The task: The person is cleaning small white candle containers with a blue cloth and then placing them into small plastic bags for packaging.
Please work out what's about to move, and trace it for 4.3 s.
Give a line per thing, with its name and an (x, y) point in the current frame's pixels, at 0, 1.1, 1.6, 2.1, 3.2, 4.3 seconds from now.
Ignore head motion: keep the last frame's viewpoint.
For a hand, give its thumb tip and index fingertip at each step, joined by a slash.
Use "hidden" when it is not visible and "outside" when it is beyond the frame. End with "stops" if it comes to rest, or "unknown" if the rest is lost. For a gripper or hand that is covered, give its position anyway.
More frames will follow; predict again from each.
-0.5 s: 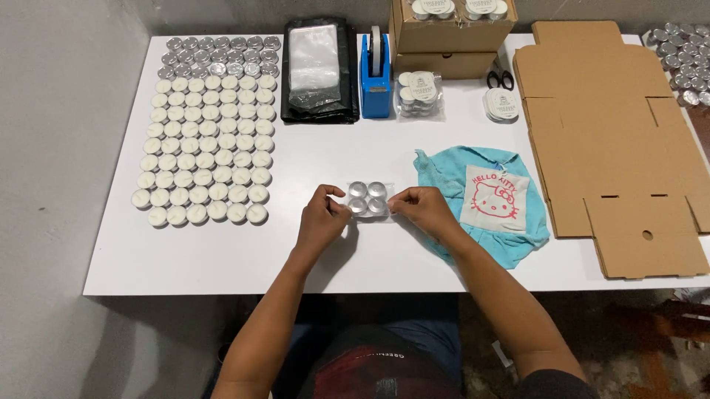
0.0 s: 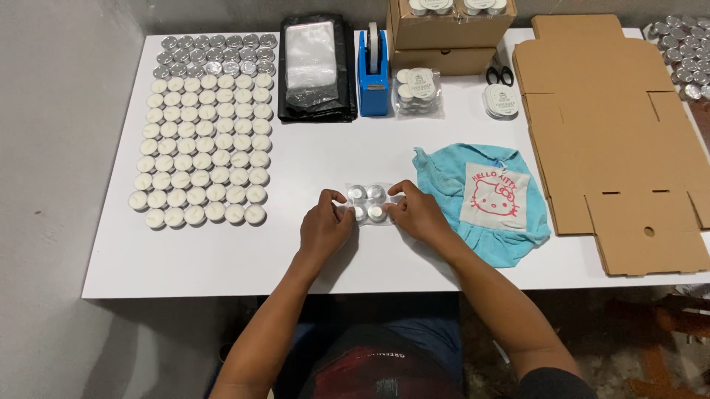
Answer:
strip of clear tape: hidden hidden hidden (371, 84) (374, 155) hidden
left hand: (350, 214)/(343, 206) (357, 203)/(357, 199) (355, 203)/(357, 199) (356, 202)/(357, 198) (356, 201)/(357, 197) (354, 212)/(355, 197)
right hand: (390, 209)/(392, 197) (394, 108)/(390, 106) (373, 79)/(376, 83) (379, 83)/(374, 79) (373, 147)/(372, 144) (382, 198)/(371, 190)

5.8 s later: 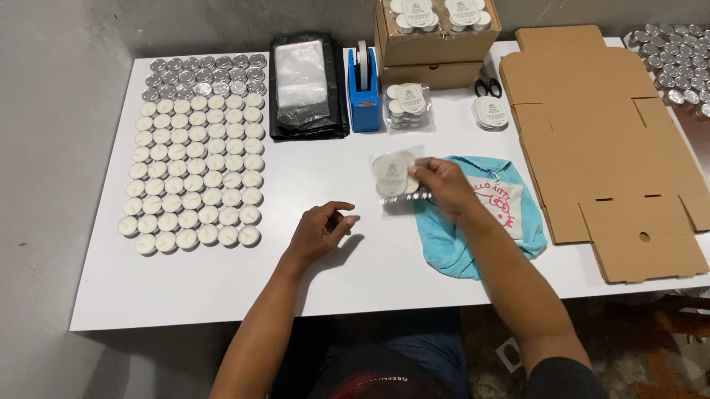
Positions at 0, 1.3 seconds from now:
clear plastic bag of four tealight candles: (398, 177) (408, 96)
right hand: (411, 168)/(408, 167) (423, 87)/(438, 83)

